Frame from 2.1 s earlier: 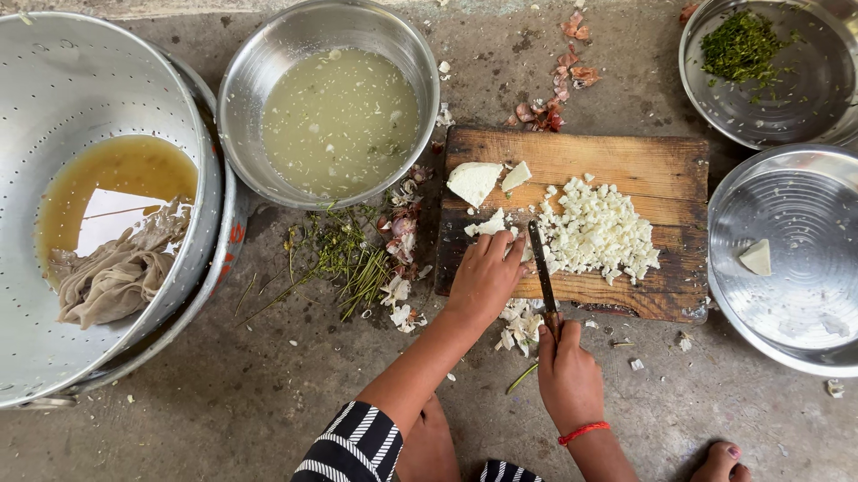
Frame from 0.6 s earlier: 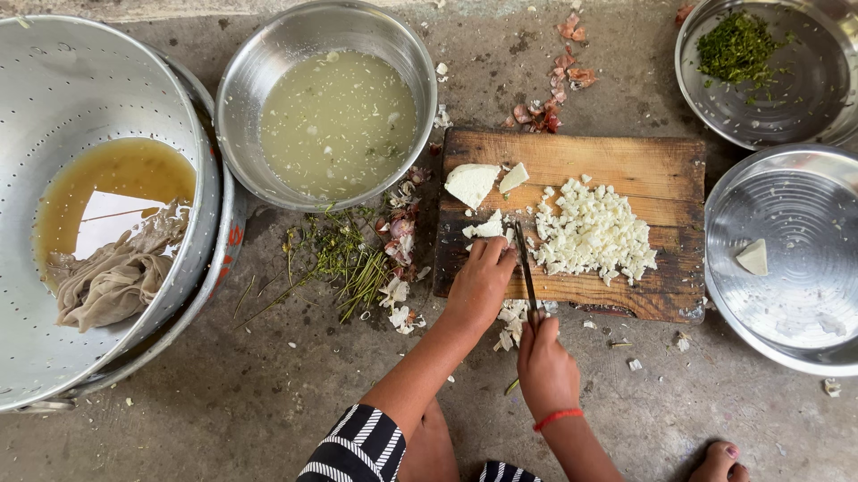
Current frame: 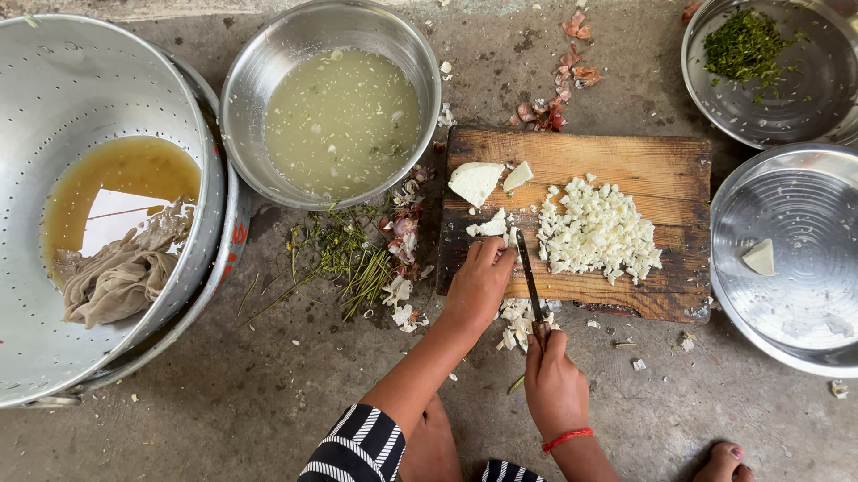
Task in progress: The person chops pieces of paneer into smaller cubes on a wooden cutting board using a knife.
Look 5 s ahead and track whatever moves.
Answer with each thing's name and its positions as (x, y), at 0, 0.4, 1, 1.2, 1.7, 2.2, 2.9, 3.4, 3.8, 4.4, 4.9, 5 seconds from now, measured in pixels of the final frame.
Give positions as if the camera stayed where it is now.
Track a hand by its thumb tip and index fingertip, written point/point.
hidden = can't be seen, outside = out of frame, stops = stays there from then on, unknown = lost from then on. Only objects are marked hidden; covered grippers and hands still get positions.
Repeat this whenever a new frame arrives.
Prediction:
black-bladed knife: (532, 287) (527, 285) (524, 283) (521, 274) (547, 280) (531, 269) (534, 286) (536, 291) (531, 284) (533, 294) (534, 301) (544, 295)
left hand: (508, 269)/(509, 252) (504, 270)/(507, 253) (499, 271)/(502, 258) (497, 273)/(503, 257) (498, 273)/(507, 256) (503, 270)/(513, 254) (514, 263)/(513, 259) (513, 259)/(511, 259) (511, 260)/(509, 251) (512, 261)/(508, 254) (498, 248)/(504, 230) (499, 244)/(504, 229)
right hand: (531, 339)/(547, 346) (524, 335)/(541, 345) (524, 338)/(540, 344) (518, 324)/(535, 331) (543, 335)/(559, 341) (530, 320)/(545, 328) (531, 339)/(546, 346) (537, 341)/(551, 350) (529, 338)/(545, 344) (534, 346)/(550, 354) (535, 352)/(550, 358) (542, 347)/(556, 354)

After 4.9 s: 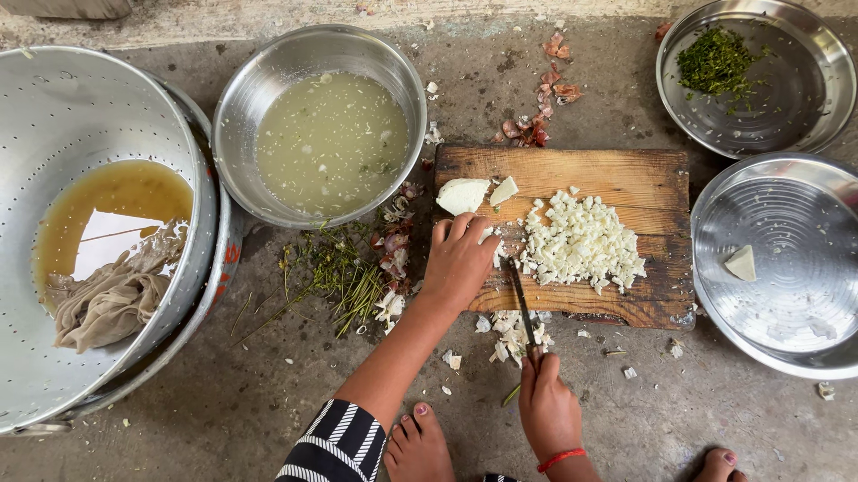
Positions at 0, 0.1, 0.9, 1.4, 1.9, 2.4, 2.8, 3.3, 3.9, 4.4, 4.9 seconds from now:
black-bladed knife: (524, 311) (534, 305) (526, 294) (519, 292) (523, 287) (516, 294) (520, 286) (509, 290) (509, 295) (532, 292) (514, 292)
thin paneer slice: (488, 237) (490, 238) hidden hidden hidden hidden hidden hidden (479, 259) (492, 262) (480, 256)
left hand: (487, 259)/(493, 242) (488, 255)/(492, 241) (493, 266)/(499, 255) (491, 272)/(498, 260) (491, 267)/(493, 259) (489, 268)/(490, 260) (492, 266)/(490, 261) (489, 264)/(489, 262) (476, 279)/(468, 260) (493, 278)/(490, 268) (495, 278)/(495, 265)
right hand: (526, 361)/(541, 367) (533, 356)/(547, 363) (523, 350)/(537, 358) (518, 338)/(533, 348) (523, 341)/(538, 346) (517, 342)/(534, 350) (521, 338)/(537, 344) (509, 338)/(525, 345) (514, 348)/(529, 352) (532, 349)/(545, 354) (515, 342)/(530, 348)

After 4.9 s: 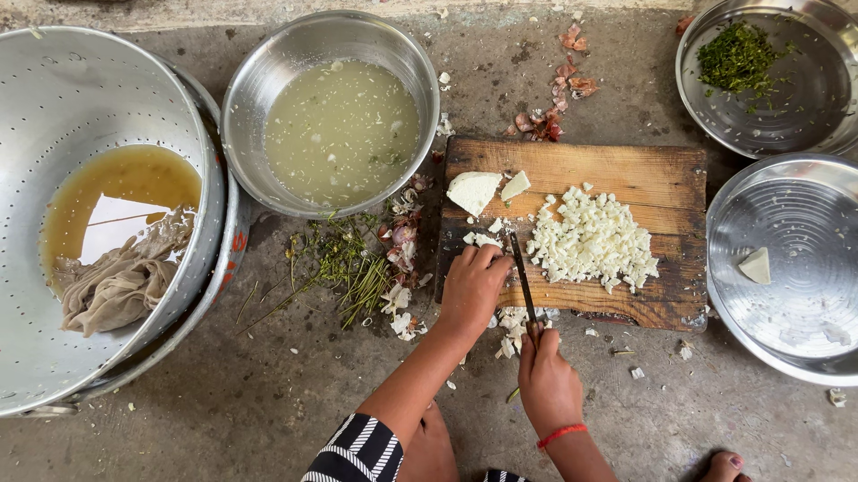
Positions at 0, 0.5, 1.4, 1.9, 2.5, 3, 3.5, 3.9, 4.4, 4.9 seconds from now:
black-bladed knife: (526, 288) (546, 290) (545, 294) (526, 292) (550, 284) (524, 291) stops
right hand: (525, 338)/(541, 345) (543, 337)/(557, 346) (542, 343)/(556, 350) (526, 345)/(541, 352) (544, 333)/(559, 339) (525, 346)/(539, 353) (528, 343)/(543, 350) (526, 343)/(541, 349) (517, 335)/(533, 341) (522, 342)/(538, 349)

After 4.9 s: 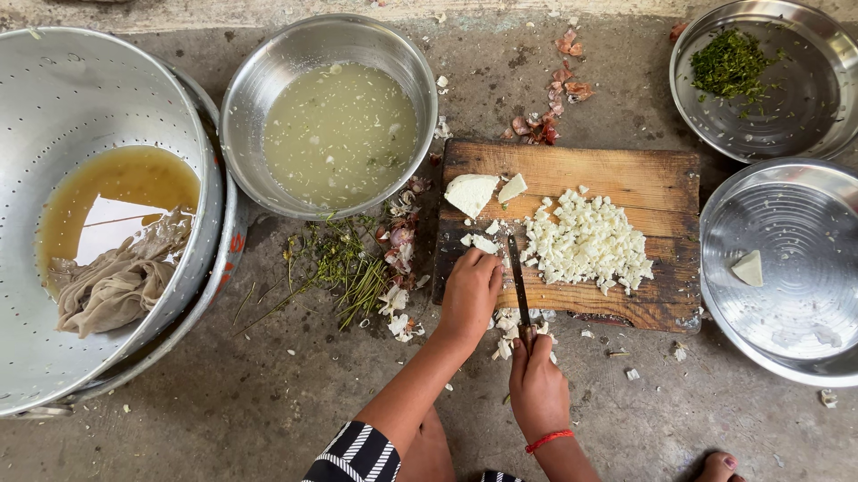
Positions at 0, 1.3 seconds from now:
left hand: (498, 270)/(496, 265) (492, 253)/(490, 249)

